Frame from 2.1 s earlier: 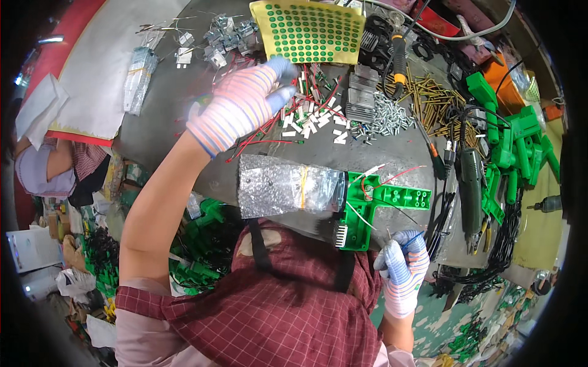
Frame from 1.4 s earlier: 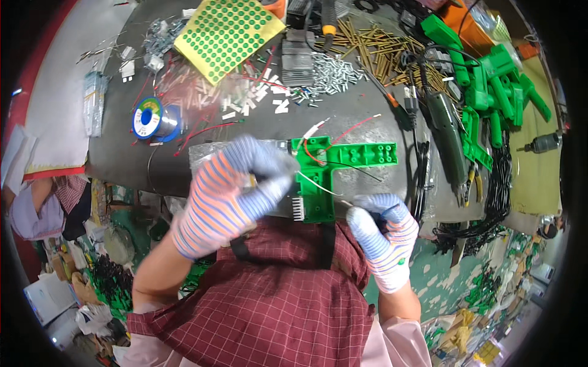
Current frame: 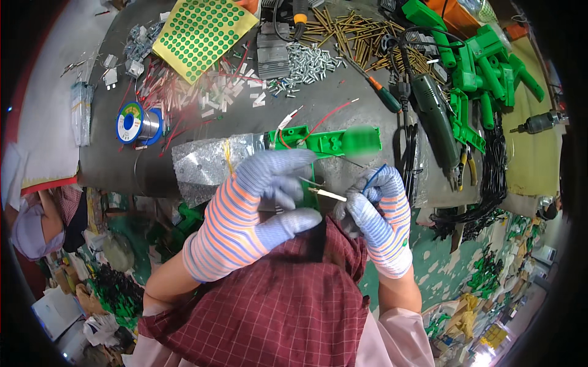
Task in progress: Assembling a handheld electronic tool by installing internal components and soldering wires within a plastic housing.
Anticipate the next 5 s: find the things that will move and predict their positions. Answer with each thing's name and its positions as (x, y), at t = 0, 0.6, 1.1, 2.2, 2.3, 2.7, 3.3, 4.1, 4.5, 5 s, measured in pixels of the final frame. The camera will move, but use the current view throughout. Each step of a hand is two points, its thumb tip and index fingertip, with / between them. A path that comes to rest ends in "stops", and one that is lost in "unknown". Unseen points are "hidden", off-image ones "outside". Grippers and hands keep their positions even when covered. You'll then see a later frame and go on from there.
left hand: (313, 220)/(314, 171) (324, 204)/(318, 192) (323, 201)/(319, 191) (296, 172)/(293, 166) (297, 172)/(294, 166) (295, 169)/(298, 156) (301, 180)/(303, 165) (303, 171)/(300, 160) (302, 170)/(298, 161) (301, 176)/(301, 162)
right hand: (352, 199)/(359, 183) (342, 210)/(340, 205) (324, 207)/(329, 201) (320, 141)/(319, 135) (326, 124)/(326, 136) (303, 193)/(309, 188) (311, 175)/(321, 173) (332, 173)/(335, 159) (320, 174)/(321, 167) (314, 173)/(318, 167)

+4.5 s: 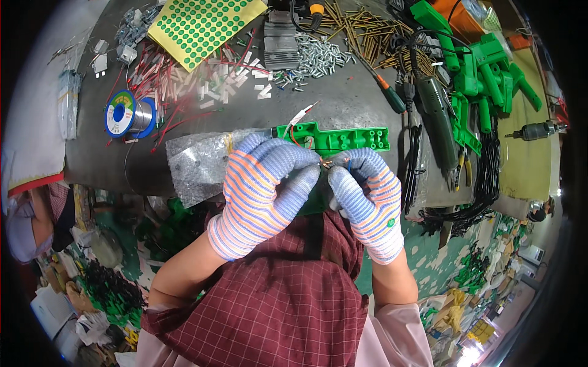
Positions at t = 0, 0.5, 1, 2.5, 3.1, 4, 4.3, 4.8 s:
black power cord: (412, 172) (411, 173) (412, 171) (414, 173) (417, 163) (409, 192) (407, 191) (362, 219)
left hand: (311, 171)/(307, 161) (309, 176)/(311, 162) (310, 176)/(305, 164) (314, 176)/(312, 164) (316, 142)/(334, 124) (335, 130)/(333, 123) (331, 132)/(332, 123) (343, 140)/(344, 134)
right hand: (330, 175)/(330, 167) (324, 174)/(328, 167) (327, 182)/(328, 157) (334, 178)/(336, 158) (382, 181)/(387, 172) (332, 150)/(341, 144) (331, 149)/(340, 144) (378, 121)/(382, 124)

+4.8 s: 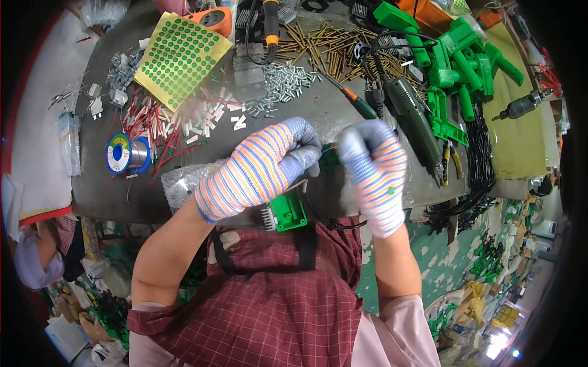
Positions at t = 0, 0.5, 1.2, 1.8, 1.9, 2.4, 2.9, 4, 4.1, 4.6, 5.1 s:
black power cord: (340, 227) (347, 226) (343, 226) (345, 226) (345, 225) (341, 224) (345, 221) (353, 220) stops
small white insulating sleeve: hidden hidden hidden hidden hidden hidden hidden (361, 139) (360, 154) (346, 153) (342, 154)
left hand: (312, 156)/(313, 151) (316, 163)/(316, 154) (316, 166)/(311, 157) (317, 165)/(311, 157) (315, 164)/(309, 156) (315, 160)/(309, 152) (332, 175)/(330, 157) (319, 167)/(314, 159) stops
right hand: (341, 133)/(348, 135) (339, 161)/(336, 146) (339, 158)/(351, 154) (346, 159)/(348, 151) (343, 164)/(344, 152) (336, 166)/(337, 146) (355, 121)/(362, 129) (369, 149)/(367, 136) (365, 163)/(364, 150) (347, 161)/(350, 148) (345, 163)/(347, 148)

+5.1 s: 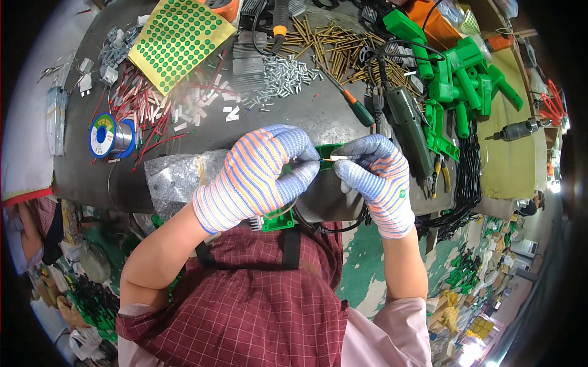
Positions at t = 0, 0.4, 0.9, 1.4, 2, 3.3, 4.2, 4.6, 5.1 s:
green tool housing with wires and bubble-wrapped blade: (277, 218) (277, 218) (277, 218) (277, 218) (275, 209) (267, 200) (255, 217) (249, 189) (249, 189)
black power cord: (345, 229) (345, 229) (345, 229) (343, 229) (343, 229) (343, 190) (406, 215) (379, 223) (379, 223)
length of solder wire: hidden hidden hidden hidden hidden hidden hidden (126, 202) (142, 228)
small white insulating sleeve: (339, 158) (344, 157) (334, 159) (317, 167) hidden (327, 166) stops
left hand: (311, 170)/(309, 160) (311, 167)/(307, 158) (312, 167)/(310, 159) (311, 183)/(303, 147) (308, 173)/(302, 166) (287, 147)/(284, 126) (261, 183)/(256, 168) (134, 223)/(130, 226) (102, 148)/(127, 140)
right hand: (340, 167)/(343, 152) (344, 166)/(348, 152) (336, 168)/(339, 153) (319, 176)/(314, 166) (342, 190)/(348, 178) (352, 201)/(359, 189) (292, 178)/(296, 162) (283, 270)/(285, 253) (153, 260)/(146, 236)

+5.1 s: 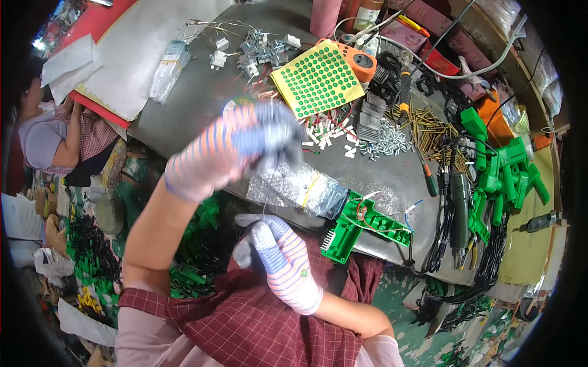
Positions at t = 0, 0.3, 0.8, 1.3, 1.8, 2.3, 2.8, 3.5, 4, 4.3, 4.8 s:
black and orange soldering iron: (405, 83) (405, 83) (405, 83) (405, 83) (468, 210) (458, 227) (457, 228) (458, 225) (469, 230) (494, 244) (487, 239)
length of solder wire: (266, 200) (200, 217) (220, 180) (321, 207) (353, 202) (360, 203) (361, 202) (367, 201) (371, 204) (404, 215) (415, 206)
left hand: (281, 122)/(291, 129) (123, 99)/(137, 94) (208, 210)/(200, 181) (307, 209)/(310, 206) (344, 210)/(339, 199) (351, 212)/(352, 205) (355, 211)/(355, 204) (357, 209)/(358, 202) (361, 217)/(363, 207) (390, 222)/(394, 215) (404, 215)/(407, 208)
right hand: (254, 232)/(248, 211) (267, 275)/(249, 271) (339, 283)/(334, 270) (419, 130)/(420, 97) (483, 213)/(485, 201) (477, 242)/(480, 227) (477, 241)/(480, 225) (477, 239)/(480, 225) (495, 242)/(490, 229) (517, 257)/(512, 246) (509, 249)/(507, 238)

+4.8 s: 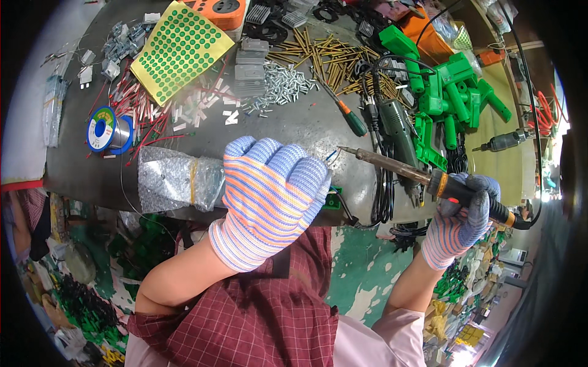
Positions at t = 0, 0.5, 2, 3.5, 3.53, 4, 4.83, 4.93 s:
green tool housing with wires and bubble-wrapped blade: (213, 183) (213, 183) (213, 183) (213, 183) (213, 183) (213, 183) (238, 174) (238, 174)
black and orange soldering iron: (447, 187) (446, 186) (395, 238) (421, 238) (430, 235) (349, 14) (315, 37) (315, 37)
length of solder wire: (329, 165) (331, 161) (271, 227) (201, 239) (188, 243) hidden hidden hidden
left hand: (318, 179)/(316, 171) (318, 176)/(316, 167) (263, 240)/(260, 232) (199, 249)/(192, 247) (181, 249)/(175, 249) (243, 236)/(244, 221) (265, 213)/(274, 199) (265, 211)/(274, 199)
right hand: (482, 196)/(475, 180) (481, 196)/(474, 180) (430, 253)/(440, 224) (463, 257)/(459, 230) (473, 254)/(464, 229) (338, 35)/(352, 10) (352, 137)/(353, 121) (345, 186)/(350, 173)

